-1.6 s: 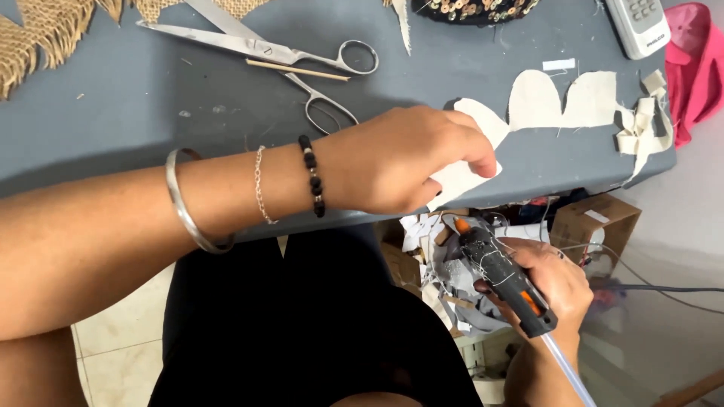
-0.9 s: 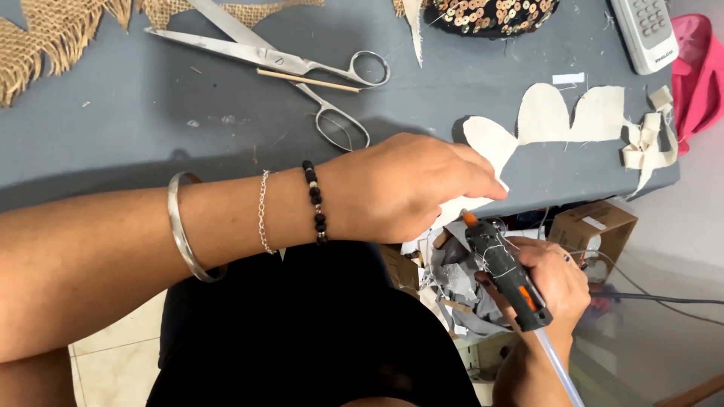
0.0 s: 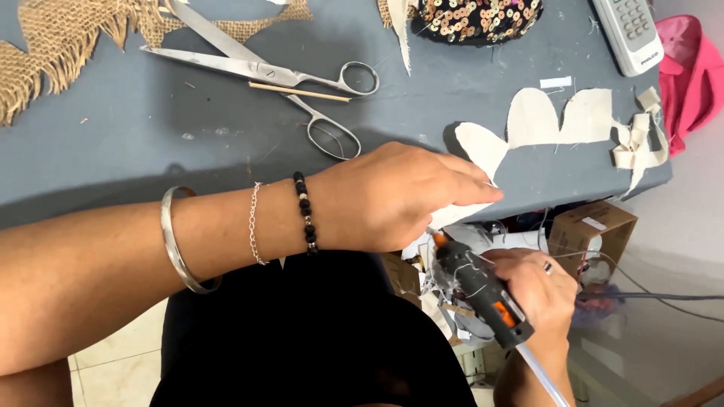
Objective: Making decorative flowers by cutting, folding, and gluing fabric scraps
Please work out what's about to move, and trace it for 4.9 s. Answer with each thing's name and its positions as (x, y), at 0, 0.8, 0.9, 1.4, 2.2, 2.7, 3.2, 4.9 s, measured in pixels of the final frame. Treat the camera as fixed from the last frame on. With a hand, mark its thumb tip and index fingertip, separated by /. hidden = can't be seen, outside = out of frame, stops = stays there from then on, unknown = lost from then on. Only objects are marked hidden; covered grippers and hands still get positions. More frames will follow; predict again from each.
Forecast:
black hot glue gun: (483, 288) (488, 290) (482, 281) (499, 271) (495, 265) (506, 245) (545, 213) (578, 87)
scalloped white fabric strip: (514, 136) (515, 135) (515, 135) (523, 140) (511, 155) (507, 165) (494, 172) (406, 181)
thin jagged burlap scrap: (240, 28) (240, 28) (240, 28) (240, 28) (240, 28) (240, 28) (240, 28) outside
scalloped fringed burlap strip: (54, 45) (54, 45) (54, 45) (54, 45) (54, 45) (54, 45) (54, 45) (92, 16)
left hand: (418, 202)/(495, 195) (418, 204)/(500, 197) (415, 204)/(500, 198) (394, 213)/(492, 195) (379, 223)/(475, 200) (375, 228)/(470, 198) (361, 238)/(450, 200) outside
right hand: (480, 266)/(498, 276) (497, 261)/(498, 276) (501, 254)/(497, 274) (497, 253)/(509, 266) (479, 261)/(511, 257) (494, 243)/(518, 244) (550, 204)/(565, 212) outside

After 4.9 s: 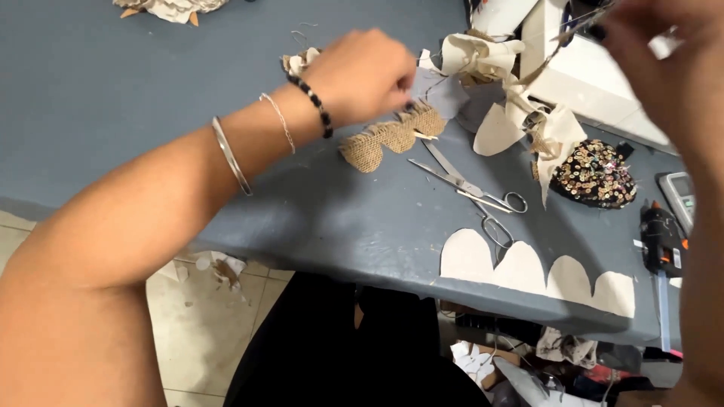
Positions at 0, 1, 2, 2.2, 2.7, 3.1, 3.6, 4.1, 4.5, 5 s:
black hot glue gun: (661, 240) (661, 240) (661, 240) (661, 240) (661, 240) (664, 244) (666, 248) outside outside outside
thin jagged burlap scrap: (560, 43) (573, 70) (447, 85) (430, 92) (418, 109) (409, 122) stops
scalloped fringed burlap strip: (393, 136) (369, 68) stops
wooden stick with wrapped tip: (425, 136) (425, 136) (403, 142) (411, 144) (499, 137) (609, 211) (719, 221) (687, 253) (718, 324) outside
left hand: (415, 103)/(403, 92) (493, 105)/(508, 99) (399, 65)/(420, 70) (380, 78)/(405, 73) (470, 125)/(484, 116) (593, 220)/(591, 223) (695, 223)/(697, 228) (674, 247)/(668, 253) (698, 300)/(711, 312) (719, 278)/(716, 278)
right hand: (605, 31)/(602, 31) (646, 51)/(648, 49) (411, 140)/(409, 135) (422, 141)/(412, 129) (507, 133)/(507, 124) (668, 208)/(670, 206) (705, 298)/(710, 252) (721, 294)/outside outside outside

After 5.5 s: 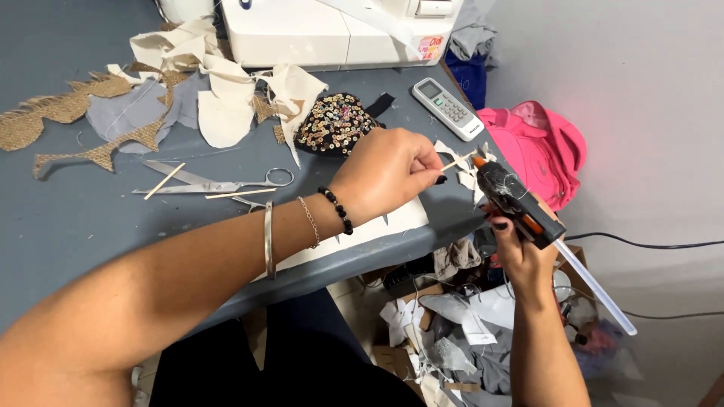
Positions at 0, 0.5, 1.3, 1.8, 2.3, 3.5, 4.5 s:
black hot glue gun: (518, 203) (517, 203) (511, 204) (512, 206) (509, 209) (504, 175) (434, 153)
thin jagged burlap scrap: (104, 154) (104, 154) (104, 154) (104, 154) (104, 154) (104, 154) (123, 152)
wooden stick with wrapped tip: (455, 163) (452, 164) (445, 166) (446, 165) (448, 166) (442, 149) outside
left hand: (433, 175)/(434, 173) (430, 179)/(429, 176) (426, 182)/(423, 180) (426, 184)/(422, 181) (429, 187)/(428, 183) (405, 174)/(427, 185) outside
right hand: (494, 218)/(492, 211) (487, 218)/(489, 211) (486, 215)/(493, 216) (481, 216)/(494, 215) (479, 217)/(496, 215) (487, 189)/(503, 178) (118, 142)/(123, 132)

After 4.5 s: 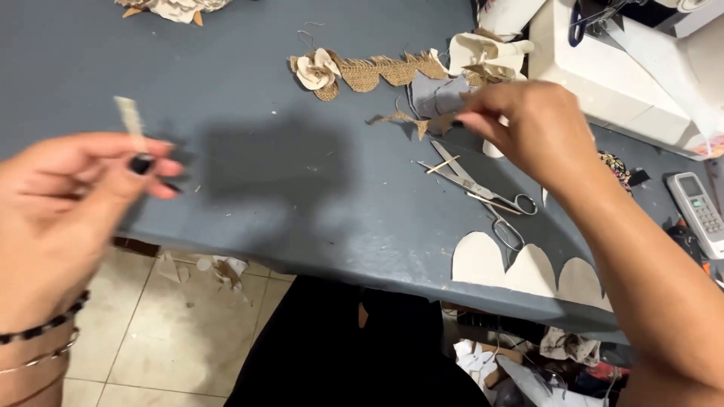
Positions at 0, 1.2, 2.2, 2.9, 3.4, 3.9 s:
silver scissors: (477, 190) (477, 190) (479, 182) (550, 115) (509, 148) (513, 121)
thin jagged burlap scrap: (428, 123) (505, 82) (469, 92) (471, 79) (468, 71) (462, 91)
wooden stick with wrapped tip: (136, 133) (474, 88) (449, 102) (448, 97) (446, 91) (448, 107)
left hand: (149, 166)/(159, 143) (462, 97)/(462, 103) (442, 116)/(442, 122) (432, 107)/(437, 109) (435, 106)/(438, 109) (436, 116)/(436, 121)
right hand: (457, 122)/(462, 115) (543, 83)/(535, 92) (517, 217)/(510, 181) (593, 148)/(618, 118) (518, 186)/(517, 194) (514, 159)/(519, 179)

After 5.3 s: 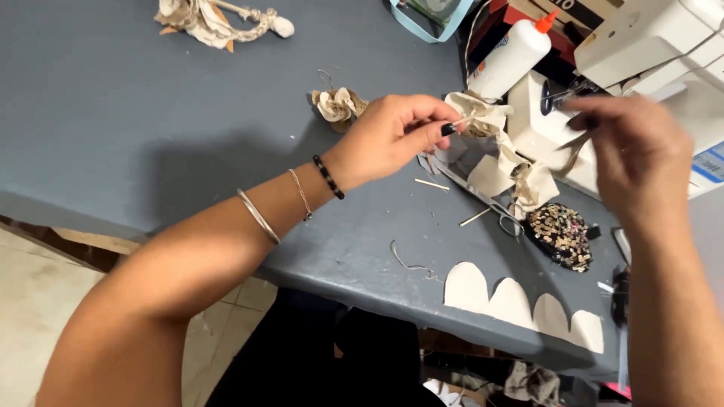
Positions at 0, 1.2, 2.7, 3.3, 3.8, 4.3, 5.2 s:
thin jagged burlap scrap: (575, 147) (462, 177) (459, 181) (460, 198) (454, 169) (456, 167) (473, 190)
wooden stick with wrapped tip: (458, 123) (453, 171) (456, 157) (452, 153) (460, 154) (469, 155) (458, 151)
left hand: (440, 126)/(457, 124) (447, 178)/(434, 167) (452, 149)/(450, 159) (445, 151)/(435, 156) (446, 193)/(438, 184) (454, 149)/(457, 160) (446, 152)/(447, 155)
right hand: (593, 118)/(572, 106) (471, 172)/(478, 164) (464, 182)/(453, 170) (481, 193)/(477, 163) (470, 152)/(486, 130) (468, 208)/(461, 172) (472, 189)/(472, 186)

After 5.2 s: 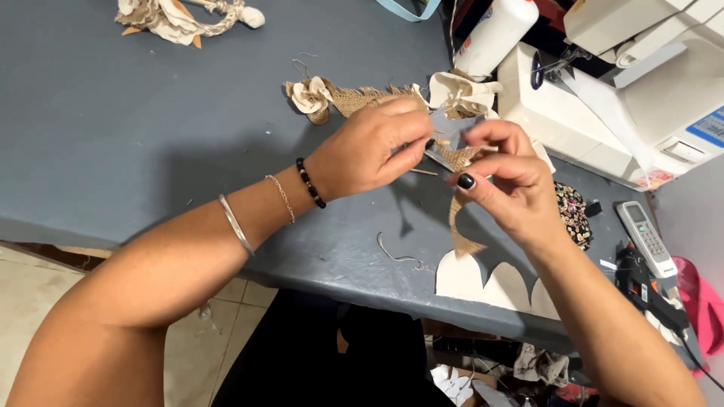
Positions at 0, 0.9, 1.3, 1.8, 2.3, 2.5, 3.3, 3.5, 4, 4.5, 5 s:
thin jagged burlap scrap: (457, 181) (433, 183) (440, 173) (443, 136) (453, 155) (451, 143) (442, 142) (455, 144) (461, 173) (446, 139) (443, 119)
wooden stick with wrapped tip: (439, 141) (442, 149) (433, 139) (436, 140) (439, 140) (441, 141) (430, 129) (436, 142) (438, 139) (439, 137) (430, 120)
left hand: (425, 143)/(427, 146) (432, 148)/(428, 155) (426, 136)/(421, 141) (428, 152)/(425, 156) (434, 157)/(435, 168) (431, 139)/(435, 149) (419, 130)/(417, 132) (420, 146)/(416, 150) (440, 170)/(441, 175) (427, 135)/(426, 146) (419, 118)/(416, 130)
right hand: (457, 180)/(457, 176) (438, 167)/(435, 161) (442, 172)/(448, 155) (457, 155)/(452, 152) (443, 150)/(464, 112) (439, 156)/(438, 142) (438, 168)/(444, 153) (441, 147)/(443, 142) (441, 150)/(444, 147) (459, 159)/(459, 121) (465, 151)/(470, 137)

